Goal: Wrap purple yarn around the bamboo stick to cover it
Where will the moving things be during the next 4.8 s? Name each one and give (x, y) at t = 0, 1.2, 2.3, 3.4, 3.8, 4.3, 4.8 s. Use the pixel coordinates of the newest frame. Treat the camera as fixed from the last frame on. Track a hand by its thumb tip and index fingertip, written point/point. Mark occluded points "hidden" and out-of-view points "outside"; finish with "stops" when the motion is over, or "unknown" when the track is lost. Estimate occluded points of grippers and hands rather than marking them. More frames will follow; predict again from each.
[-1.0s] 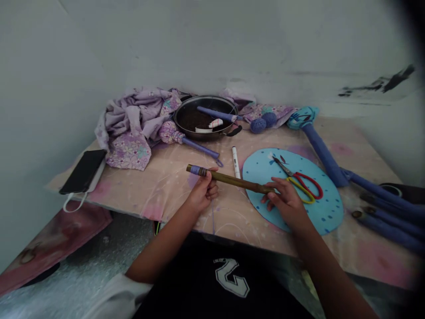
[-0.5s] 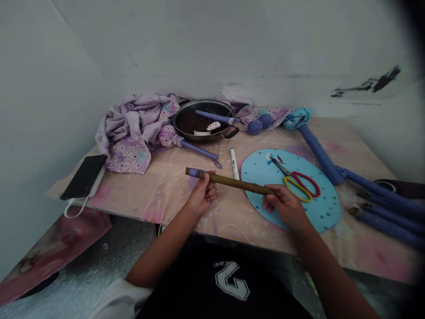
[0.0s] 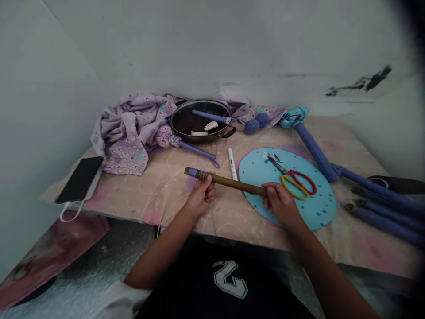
bamboo stick partly wrapped in purple yarn: (227, 183) (224, 184) (220, 181) (220, 183) (219, 181) stops
right hand: (267, 188)/(263, 188) (266, 192)/(263, 199) (260, 192)/(259, 189) (260, 191)/(257, 204) (254, 196)/(252, 193) stops

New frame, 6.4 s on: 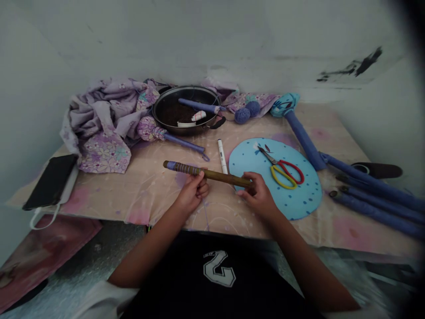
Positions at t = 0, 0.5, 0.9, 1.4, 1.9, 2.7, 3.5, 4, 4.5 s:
bamboo stick partly wrapped in purple yarn: (209, 175) (208, 174) (209, 175) (207, 177) (205, 176) (205, 179) (204, 188) (203, 189) (209, 199)
left hand: (205, 173)/(206, 172) (203, 171)/(201, 178) (204, 173)/(207, 172) (204, 175)/(206, 172) (204, 177)/(208, 172) (208, 180)/(200, 174) (209, 189)/(201, 183) (205, 192)/(197, 185) (209, 200)/(213, 191)
right hand: (240, 188)/(242, 181) (237, 193)/(238, 180) (241, 189)/(240, 182) (242, 188)/(241, 188) (242, 188)/(244, 186) (240, 190)/(240, 183) (245, 196)/(245, 188) (244, 198)/(246, 191) (221, 230)/(218, 218)

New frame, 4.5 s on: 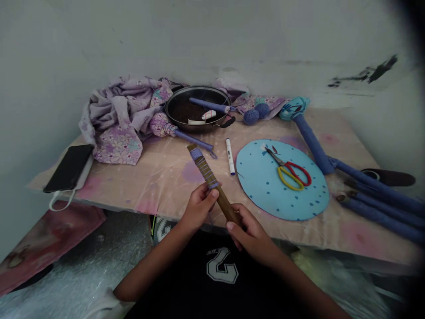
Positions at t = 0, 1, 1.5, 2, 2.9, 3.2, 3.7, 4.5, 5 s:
bamboo stick partly wrapped in purple yarn: (217, 193) (213, 225) (208, 223) (205, 223) (213, 222) (220, 217) (231, 214) (225, 221) (228, 223)
left hand: (218, 193)/(221, 186) (222, 215)/(212, 206) (211, 209)/(202, 202) (203, 206)/(195, 198) (209, 198)/(211, 190) (216, 199)/(214, 193) (209, 203)/(206, 212) (216, 190)/(213, 200) (217, 195)/(215, 201)
right hand: (228, 223)/(225, 212) (214, 217)/(210, 231) (210, 225)/(204, 237) (208, 229)/(204, 242) (216, 222)/(206, 228) (217, 192)/(210, 205) (225, 191)/(216, 195) (223, 184)/(211, 210) (220, 189)/(212, 201)

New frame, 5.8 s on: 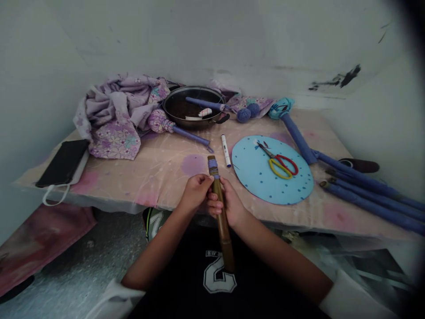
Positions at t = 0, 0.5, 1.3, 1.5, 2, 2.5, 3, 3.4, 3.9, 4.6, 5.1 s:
bamboo stick partly wrapped in purple yarn: (221, 208) (225, 213) (242, 203) (237, 214) (263, 244) (274, 270) (275, 268) (275, 262) (258, 234) (243, 221) (256, 243)
left hand: (215, 176)/(212, 186) (215, 196)/(219, 198) (186, 224)/(197, 179) (208, 226)/(209, 201) (217, 251)/(208, 236) (224, 277)/(216, 255) (224, 274)/(245, 274) (213, 218)/(225, 266) (191, 186)/(219, 203) (226, 209)/(218, 194) (225, 234)/(214, 222)
right hand: (218, 177)/(212, 189) (226, 179)/(218, 189) (223, 213)/(225, 208) (210, 219)/(219, 222) (225, 252)/(241, 259) (242, 278)/(250, 277) (247, 290)/(246, 283) (247, 282)/(252, 278) (242, 230)/(239, 244) (221, 209)/(223, 220) (231, 238)/(237, 251)

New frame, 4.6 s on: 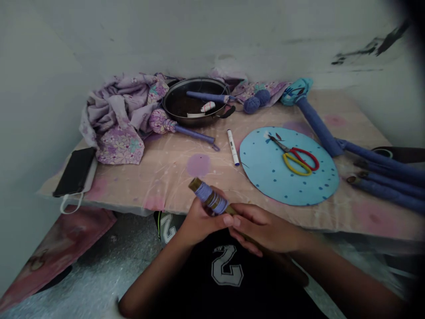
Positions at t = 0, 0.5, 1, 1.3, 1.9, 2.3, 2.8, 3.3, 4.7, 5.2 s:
bamboo stick partly wrapped in purple yarn: (254, 237) (271, 263) (258, 247) (259, 239) (257, 237) (260, 239) (252, 234) (241, 226) (236, 210) (237, 212)
left hand: (234, 223)/(224, 203) (234, 252)/(222, 234) (229, 222)/(226, 212) (220, 215)/(221, 221) (218, 199)/(215, 206) (220, 212)/(222, 215) (222, 203)/(226, 201) (217, 195)/(221, 194) (215, 190)/(218, 189) (214, 192)/(218, 191)
right hand: (228, 222)/(231, 232) (241, 258)/(249, 267) (236, 226)/(236, 238) (237, 217)/(237, 225) (238, 212)/(236, 218) (241, 230)/(232, 220) (236, 207)/(226, 208) (227, 207)/(227, 208) (223, 209)/(225, 197) (224, 211)/(224, 203)

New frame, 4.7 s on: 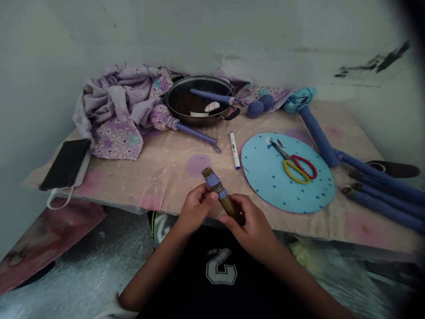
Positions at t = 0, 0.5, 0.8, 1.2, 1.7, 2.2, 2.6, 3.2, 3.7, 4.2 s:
bamboo stick partly wrapped in purple yarn: (238, 215) (239, 218) (249, 236) (247, 234) (249, 234) (245, 234) (236, 223) (253, 237) (263, 241) (265, 242)
left hand: (218, 194)/(219, 192) (218, 196)/(219, 194) (219, 199)/(223, 195) (215, 195)/(221, 188) (219, 194)/(222, 189) (220, 195)/(222, 189) (222, 193)/(219, 190) (218, 199)/(224, 192) (220, 208)/(227, 194) (216, 207)/(223, 191)
right hand: (225, 214)/(226, 201) (226, 216)/(225, 207) (234, 204)/(218, 219) (231, 206)/(223, 214) (232, 209)/(222, 210) (231, 212)/(222, 208) (229, 223)/(231, 196) (241, 209)/(219, 214) (253, 217)/(232, 226) (259, 226)/(232, 229)

